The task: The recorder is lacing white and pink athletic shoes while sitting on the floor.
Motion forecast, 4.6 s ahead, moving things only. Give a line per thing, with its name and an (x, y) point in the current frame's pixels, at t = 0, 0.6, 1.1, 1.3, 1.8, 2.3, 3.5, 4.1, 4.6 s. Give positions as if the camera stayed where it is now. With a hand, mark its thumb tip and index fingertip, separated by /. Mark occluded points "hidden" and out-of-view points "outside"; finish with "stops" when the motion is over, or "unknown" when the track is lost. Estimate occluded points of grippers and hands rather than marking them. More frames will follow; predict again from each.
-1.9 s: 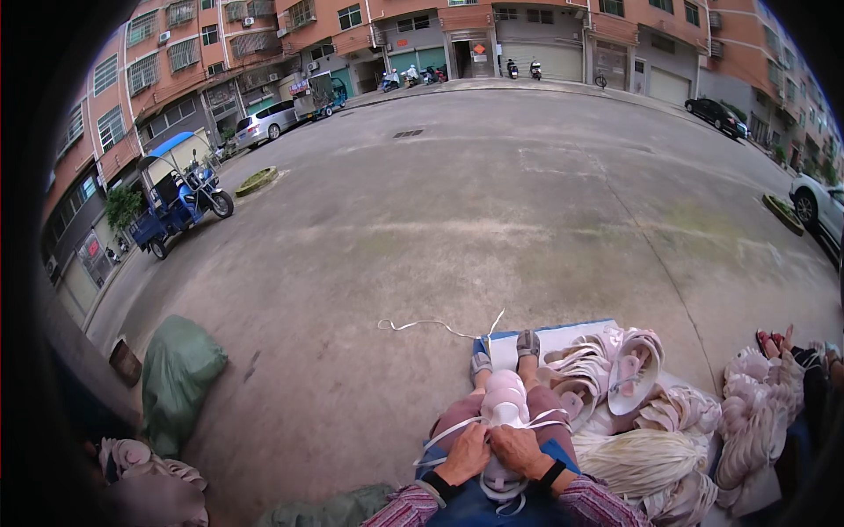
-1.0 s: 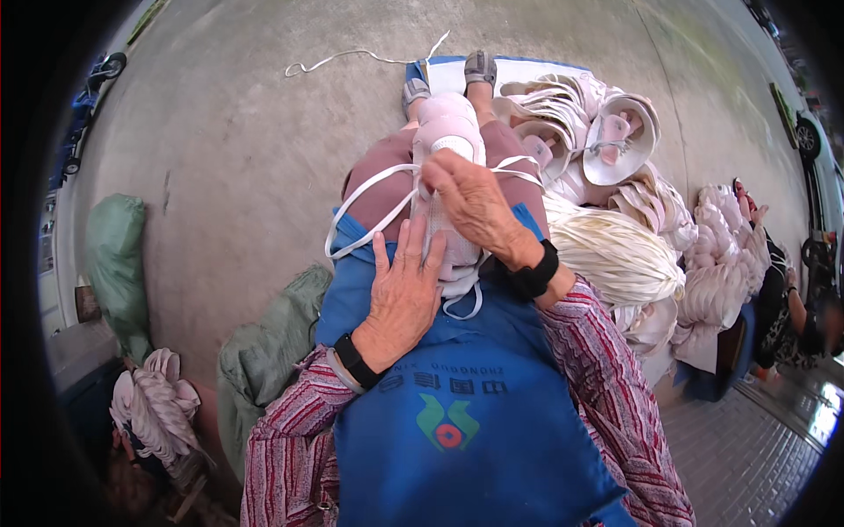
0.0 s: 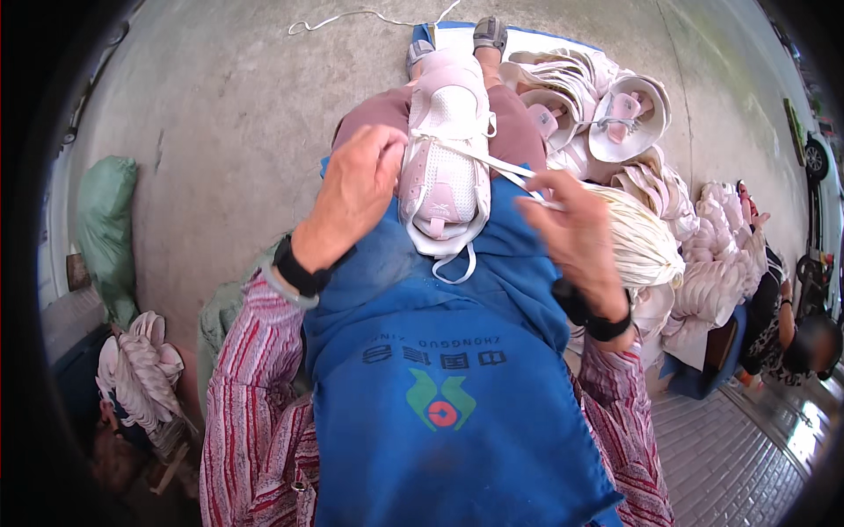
white and pink athletic shoe: (447, 155) (460, 138) (470, 141) (460, 145) (467, 144) (468, 148) (459, 149) (458, 159) (482, 158)
flat white shoelace: (475, 154) (505, 172) (496, 165) (488, 165) (494, 165) (459, 143) (430, 178) (389, 128) (405, 163)
left hand: (402, 154)/(403, 139) (418, 135)/(418, 130) (433, 141)/(438, 139) (426, 139)/(430, 141) (433, 172)/(419, 193) (431, 190)/(439, 197) (435, 210)/(441, 231) (338, 117)/(346, 154) (303, 115)/(311, 161)
right hand: (525, 207)/(533, 199) (445, 179)/(455, 179) (445, 217)/(451, 215) (458, 230)/(464, 230) (446, 251)/(454, 248) (493, 172)/(502, 173) (481, 210)/(496, 168) (487, 189)/(490, 150) (637, 181)/(619, 175)

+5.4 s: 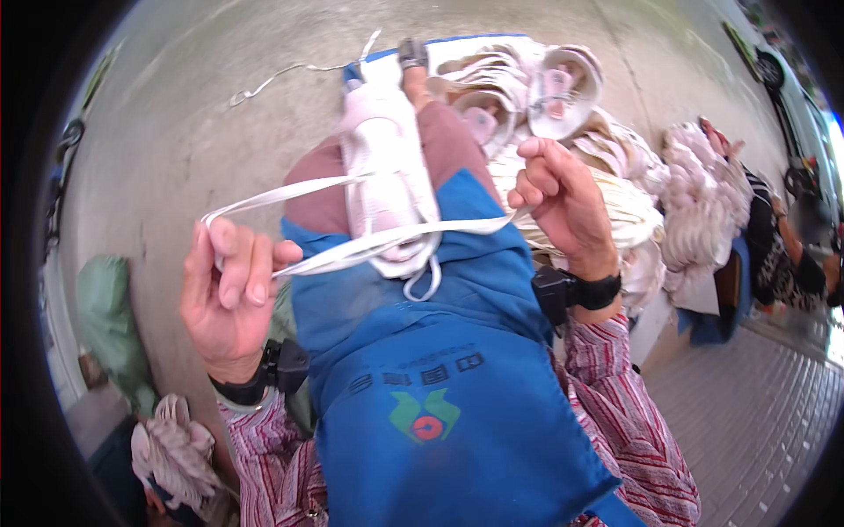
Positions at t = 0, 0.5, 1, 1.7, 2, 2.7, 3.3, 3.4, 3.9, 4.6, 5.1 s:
white and pink athletic shoe: (389, 178) (374, 191) (367, 195) (385, 177) (403, 179) (388, 178) (388, 178) (381, 182) (362, 186) (384, 183) (382, 183)
flat white shoelace: (316, 224) (229, 227) (182, 249) (550, 102) (618, 110) (559, 151) (348, 190) (339, 193) (356, 181) (384, 168) (384, 165)
left hand: (196, 217)/(224, 242) (132, 286)/(178, 330) (86, 317)/(126, 346) (395, 187)/(401, 163) (395, 194)/(397, 206) (165, 221)/(184, 238) (112, 395)/(113, 389) (123, 367)/(127, 356) (261, 200)/(274, 181) (366, 179)/(362, 179) (366, 172)/(359, 172)
right hand: (549, 147)/(524, 144) (356, 197)/(339, 177) (356, 190)/(354, 184) (746, 45)/(690, 3) (765, 83)/(752, 65) (808, 132)/(801, 125) (437, 150)/(434, 150) (413, 166)/(420, 162) (487, 86)/(475, 95) (409, 170)/(412, 169) (407, 157)/(413, 151)

